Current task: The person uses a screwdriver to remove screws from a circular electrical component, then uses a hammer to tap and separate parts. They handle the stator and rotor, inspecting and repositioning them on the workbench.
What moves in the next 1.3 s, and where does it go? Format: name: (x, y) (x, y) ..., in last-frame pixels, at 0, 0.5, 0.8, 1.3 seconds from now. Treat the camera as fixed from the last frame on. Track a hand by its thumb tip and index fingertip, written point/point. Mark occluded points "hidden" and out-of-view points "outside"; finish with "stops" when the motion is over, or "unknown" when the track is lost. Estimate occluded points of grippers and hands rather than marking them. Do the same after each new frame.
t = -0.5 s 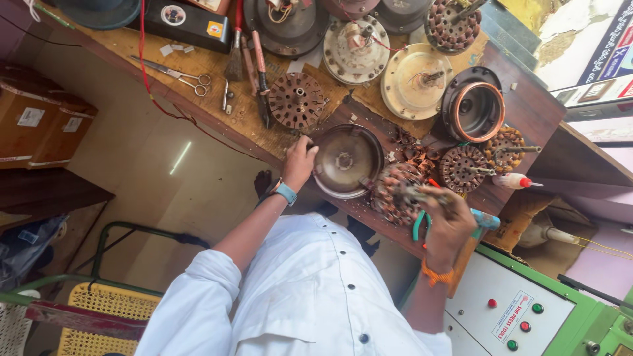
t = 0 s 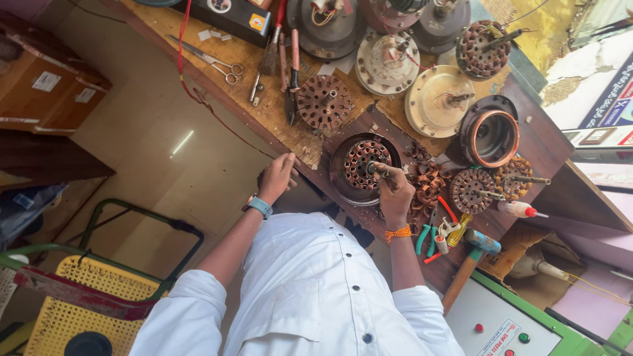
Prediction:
right hand: (376, 173)/(380, 166) (373, 171)/(375, 163) (374, 173)/(378, 165) (420, 201)/(426, 195)

